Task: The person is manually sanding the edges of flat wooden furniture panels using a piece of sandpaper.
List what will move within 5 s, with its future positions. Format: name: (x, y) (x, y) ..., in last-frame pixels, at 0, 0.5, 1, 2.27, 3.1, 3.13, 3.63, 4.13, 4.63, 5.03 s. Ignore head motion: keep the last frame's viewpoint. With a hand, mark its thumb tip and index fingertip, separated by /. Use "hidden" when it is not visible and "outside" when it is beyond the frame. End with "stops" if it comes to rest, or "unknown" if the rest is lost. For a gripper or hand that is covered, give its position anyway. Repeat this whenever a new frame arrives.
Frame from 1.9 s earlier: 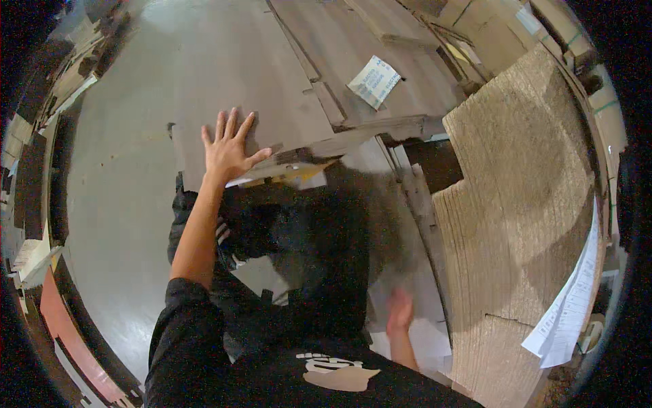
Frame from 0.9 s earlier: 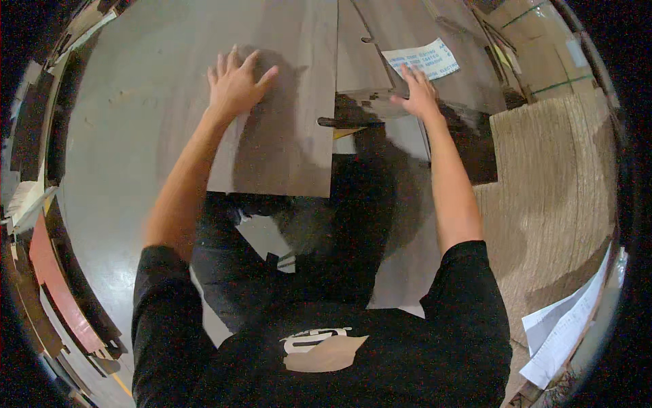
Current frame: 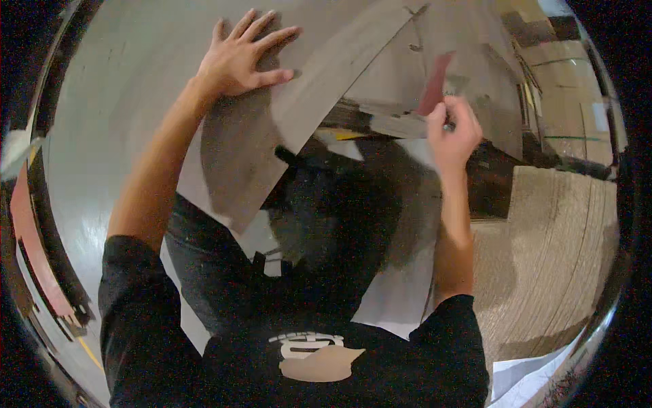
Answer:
red sandpaper sheet with printed white back: (436, 86) (322, 115) (326, 146) (309, 150) (313, 153) (314, 154) (320, 183) (372, 212) (335, 209) (339, 219)
notched gray wood-grain panel: (270, 76) (257, 100) (263, 101) hidden hidden hidden (258, 107) (254, 98) outside outside
left hand: (285, 86)/(288, 38) (306, 79)/(301, 30) (310, 72)/(308, 27) unknown
right hand: (426, 115)/(429, 109) (299, 170)/(287, 134) (340, 190)/(310, 162) (307, 196)/(300, 141) (321, 192)/(290, 157) (319, 193)/(289, 158) (331, 216)/(321, 193) (381, 246)/(381, 229) (337, 234)/(337, 218) (337, 230)/(341, 208)

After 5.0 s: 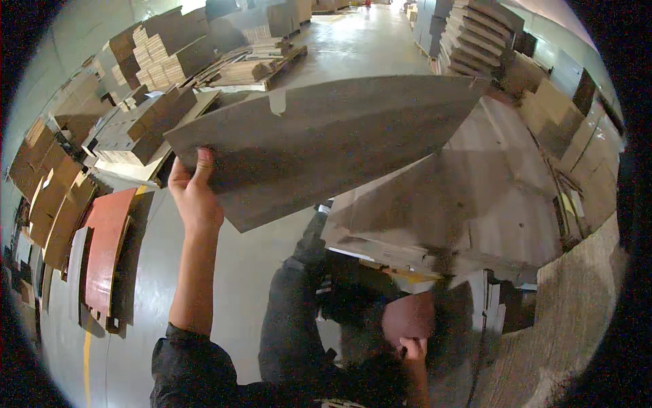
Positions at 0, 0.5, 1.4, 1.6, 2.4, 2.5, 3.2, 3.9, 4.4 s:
red sandpaper sheet with printed white back: (409, 319) (455, 244) (302, 195) (387, 184) (432, 159) (478, 178) (513, 141) (530, 157) (486, 160)
notched gray wood-grain panel: (326, 141) (337, 164) (352, 171) (323, 185) (317, 183) (305, 181) (329, 226) (339, 233) (340, 260)
left hand: (204, 148)/(204, 139) (230, 186)/(231, 175) (233, 220)/(238, 197) (237, 221)/(242, 196) (187, 221)/(177, 205) (149, 228)/(148, 216) (109, 263)/(113, 252) (207, 293)/(230, 247) (336, 339)/(371, 307)
right hand: (404, 338)/(409, 324) (409, 273)/(416, 250) (285, 236)/(285, 207) (319, 219)/(322, 201) (392, 176)/(396, 159) (438, 181)/(429, 187) (480, 140)/(485, 127) (467, 131)/(447, 124) (432, 139)/(398, 150)

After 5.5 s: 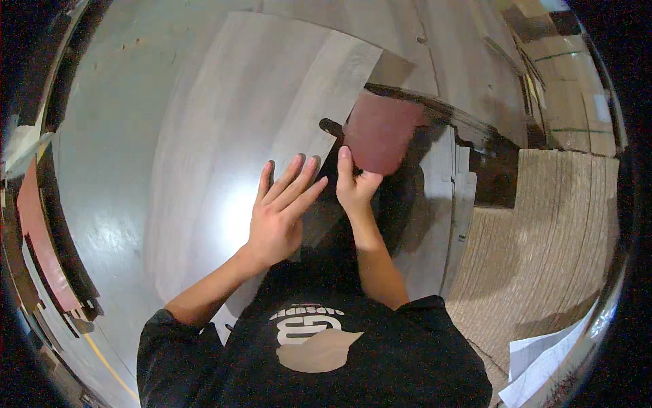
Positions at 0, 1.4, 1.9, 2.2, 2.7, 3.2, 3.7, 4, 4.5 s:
red sandpaper sheet with printed white back: (381, 131) (369, 142) (351, 122) (338, 116) (412, 155) (430, 137) (350, 150) (351, 140) (386, 150)
notched gray wood-grain panel: (250, 158) (234, 156) (237, 146) (236, 145) (238, 154) (243, 154) (240, 154) (242, 156) (233, 157)
left hand: (292, 209)/(323, 178) (295, 209)/(321, 196) (285, 205)/(315, 200) (285, 205)/(314, 201) (299, 228)/(316, 220) (287, 224)/(313, 224) (290, 223)/(313, 226) (292, 227)/(312, 229) (281, 225)/(303, 226)
right hand: (341, 151)/(346, 141) (363, 161)/(358, 149) (338, 151)/(334, 149) (327, 138)/(322, 148) (458, 164)/(449, 163) (419, 183)/(428, 170) (344, 172)/(340, 146) (347, 159)/(345, 139) (381, 169)/(381, 152)

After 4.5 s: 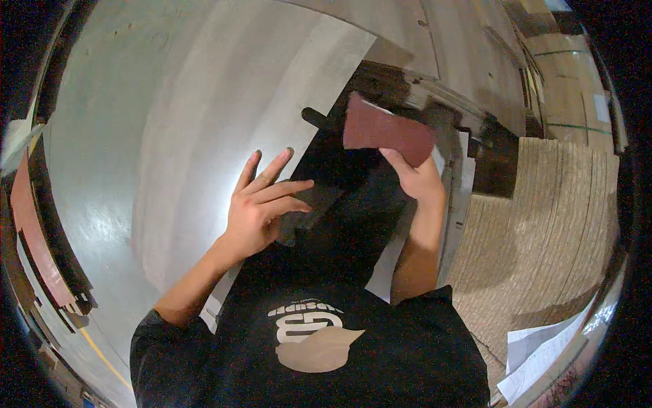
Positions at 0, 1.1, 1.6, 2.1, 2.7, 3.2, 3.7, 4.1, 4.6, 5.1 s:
red sandpaper sheet with printed white back: (386, 131) (450, 124) (482, 99) (487, 93) stops
notched gray wood-grain panel: (224, 138) (230, 141) (231, 138) (238, 145) (286, 151) (283, 29) (547, 185) (518, 233) (437, 243) (410, 216)
notched gray wood-grain panel: (387, 22) (387, 22) (387, 22) (387, 22) (387, 22) (387, 22) (387, 22) outside outside (301, 10)
left hand: (274, 208)/(298, 209) (280, 214)/(296, 215) (275, 216)/(295, 225) (272, 244)/(299, 248) (159, 175)/(152, 166) unknown
right hand: (380, 150)/(380, 133) (433, 139)/(450, 122) (459, 89)/(471, 76) (283, 192)/(289, 154) (364, 194)/(382, 163) unknown

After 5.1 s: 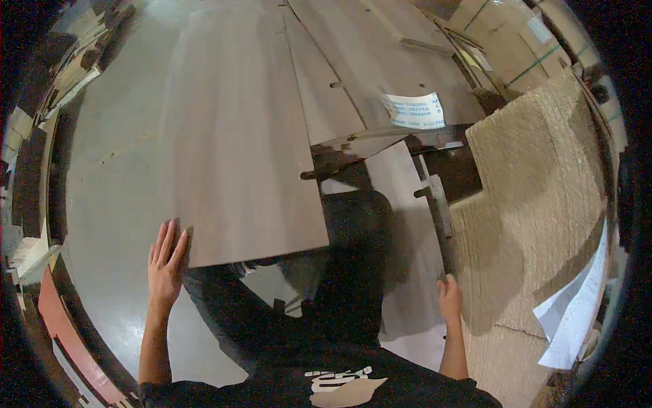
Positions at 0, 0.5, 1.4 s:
notched gray wood-grain panel: (410, 250) (412, 263) (397, 239)
notched gray wood-grain panel: (234, 128) (223, 151) (238, 183)
left hand: (180, 257)/(186, 232) (172, 283)/(176, 261) (261, 131)/(242, 99)
right hand: (442, 284)/(449, 278) (447, 280)/(454, 275) (388, 111)/(396, 103)

